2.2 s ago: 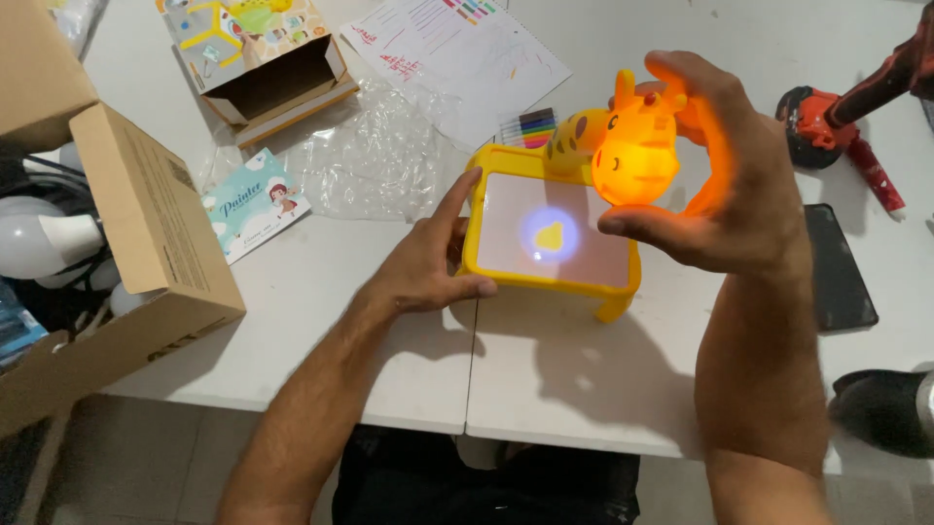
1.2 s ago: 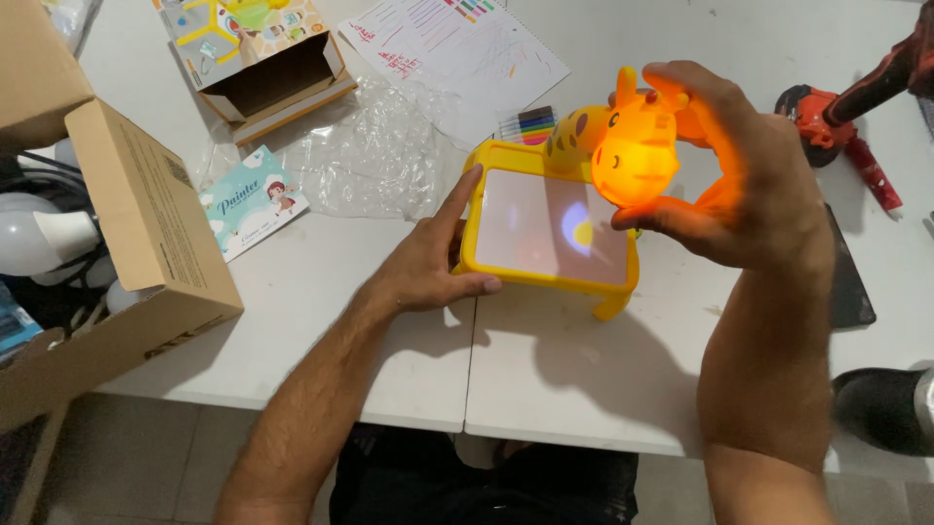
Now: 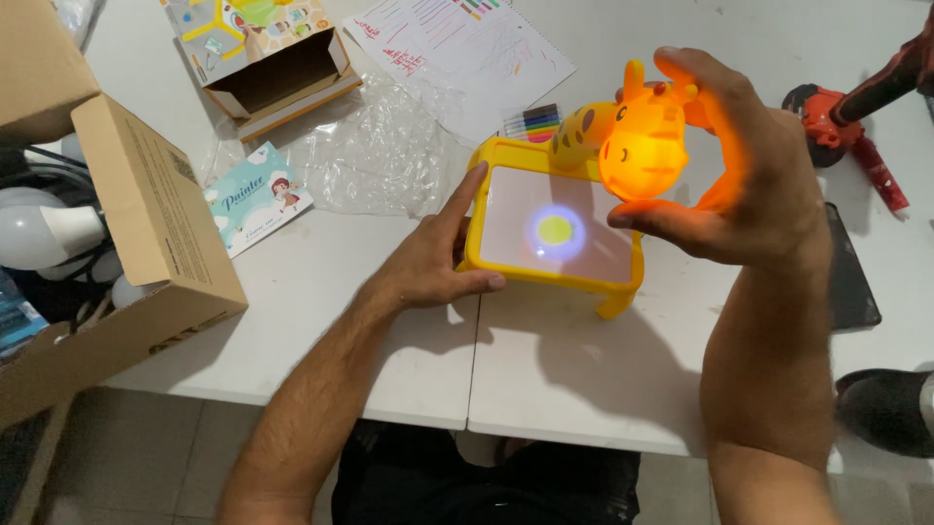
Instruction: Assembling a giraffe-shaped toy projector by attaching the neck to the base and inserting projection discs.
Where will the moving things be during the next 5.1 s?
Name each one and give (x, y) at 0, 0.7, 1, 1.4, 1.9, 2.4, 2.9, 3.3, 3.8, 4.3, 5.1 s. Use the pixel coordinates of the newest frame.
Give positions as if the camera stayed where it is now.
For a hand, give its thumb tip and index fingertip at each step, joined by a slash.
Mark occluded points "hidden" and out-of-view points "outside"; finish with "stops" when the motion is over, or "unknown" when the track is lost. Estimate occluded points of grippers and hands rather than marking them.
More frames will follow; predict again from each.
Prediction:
yellow giraffe toy projector: (579, 191) (579, 194) (578, 194) (579, 193) (579, 192) (580, 192) (579, 192) (578, 191) (574, 170) (572, 220) (555, 200)
left hand: (502, 284)/(481, 165) (502, 284)/(481, 164) (501, 284)/(482, 166) (502, 284)/(481, 165) (500, 283)/(481, 164) (499, 283)/(481, 164) (500, 283)/(482, 165) (500, 283)/(481, 164) (484, 226)/(466, 163) (475, 247)/(468, 179) (473, 262)/(469, 185)
right hand: (611, 223)/(673, 57) (621, 238)/(665, 94) (618, 240)/(669, 94) (612, 239)/(667, 90) (622, 236)/(673, 80) (630, 233)/(672, 71) (627, 233)/(672, 71) (630, 235)/(672, 70) (704, 183)/(709, 192) (795, 267)/(692, 247) (731, 303)/(627, 216)

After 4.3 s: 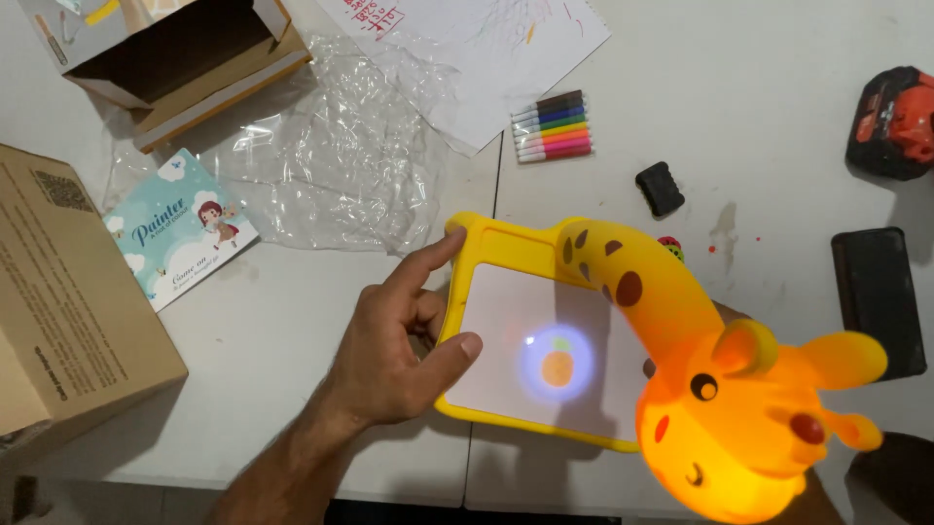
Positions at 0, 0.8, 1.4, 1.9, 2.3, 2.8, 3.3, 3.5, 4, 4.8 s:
yellow giraffe toy projector: (606, 328) (589, 320) (596, 326) (592, 324) (620, 413) (617, 453) (623, 459) (624, 454) (628, 448) (602, 347)
left hand: (470, 341)/(459, 233) (467, 358)/(461, 234) (477, 358)/(463, 234) (477, 356)/(465, 232) (482, 411)/(459, 360) (587, 504)/(580, 443) (545, 445)/(544, 405) (540, 433)/(539, 395) (529, 515)/(535, 468) (485, 386)/(488, 248)
right hand: (875, 373)/(754, 348) (833, 518)/(689, 349) (599, 464)/(587, 385) (609, 489)/(603, 399) (767, 343)/(756, 322) outside outside outside/(925, 482) outside/(871, 429) (664, 480)/(813, 320)

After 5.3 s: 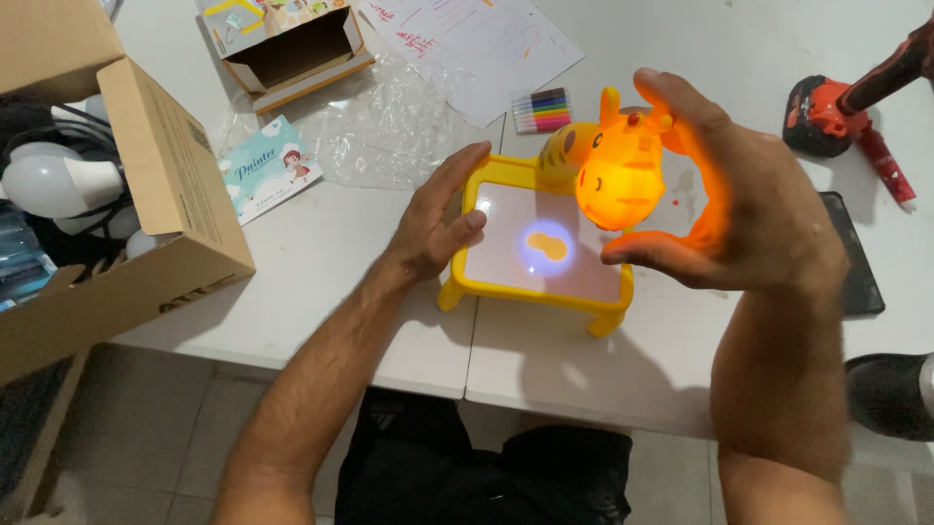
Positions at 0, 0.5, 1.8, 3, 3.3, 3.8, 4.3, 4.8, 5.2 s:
right hand: (611, 260)/(655, 80) (600, 259)/(650, 87) (610, 252)/(651, 87) (604, 264)/(650, 87) (594, 253)/(647, 95) (599, 252)/(644, 95) (606, 252)/(648, 92) stops

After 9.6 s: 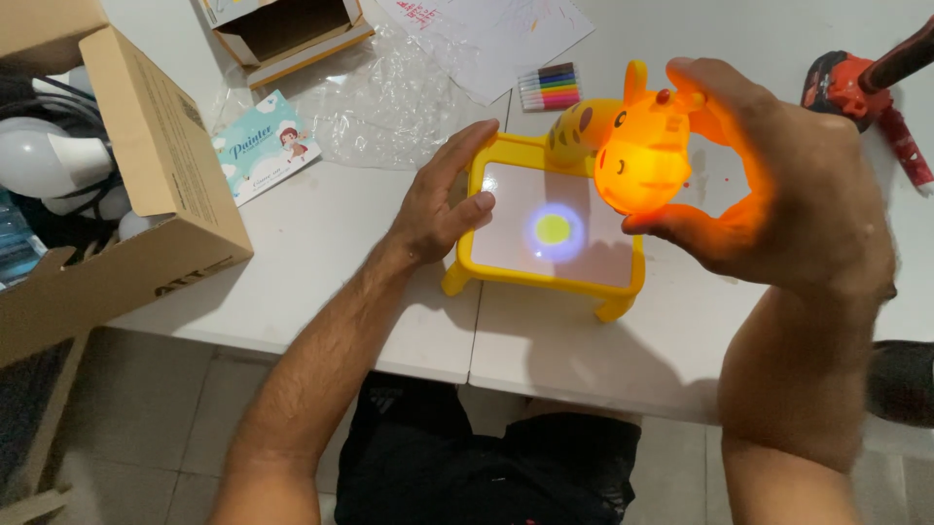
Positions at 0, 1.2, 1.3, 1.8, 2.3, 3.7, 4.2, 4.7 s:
right hand: (624, 230)/(682, 70) (614, 243)/(683, 67) (612, 244)/(685, 66) (607, 240)/(683, 68) (605, 237)/(680, 74) (613, 237)/(680, 71) (614, 248)/(680, 65) (629, 236)/(687, 65)

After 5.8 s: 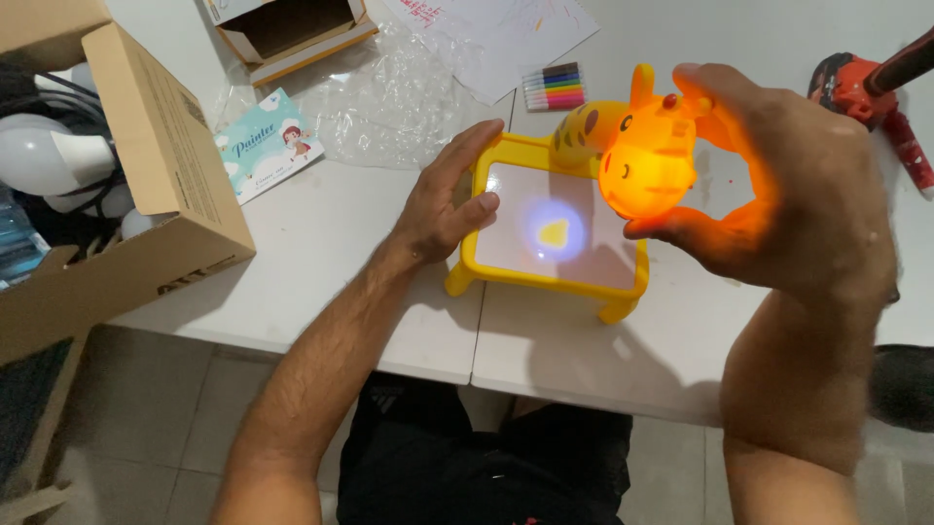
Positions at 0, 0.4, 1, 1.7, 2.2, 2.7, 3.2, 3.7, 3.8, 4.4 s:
yellow giraffe toy projector: (582, 188) (582, 188) (583, 186) (582, 191) (587, 190) (591, 190) (592, 186) (598, 215) (601, 217) (596, 205)
left hand: (492, 196)/(498, 125) (492, 196)/(498, 126) (493, 197)/(499, 126) (496, 199)/(500, 128) (500, 199)/(505, 125) (505, 203)/(503, 126) (514, 210)/(510, 117) (690, 154)/outside (693, 155)/outside (682, 133)/outside
right hand: (630, 234)/(692, 69) (627, 234)/(690, 74) (624, 250)/(691, 67) (882, 116)/(813, 113) (626, 246)/(722, 107) (622, 190)/(667, 211) (691, 167)/(692, 203) (684, 173)/(690, 194) (679, 178)/(698, 203) (673, 181)/(698, 187)

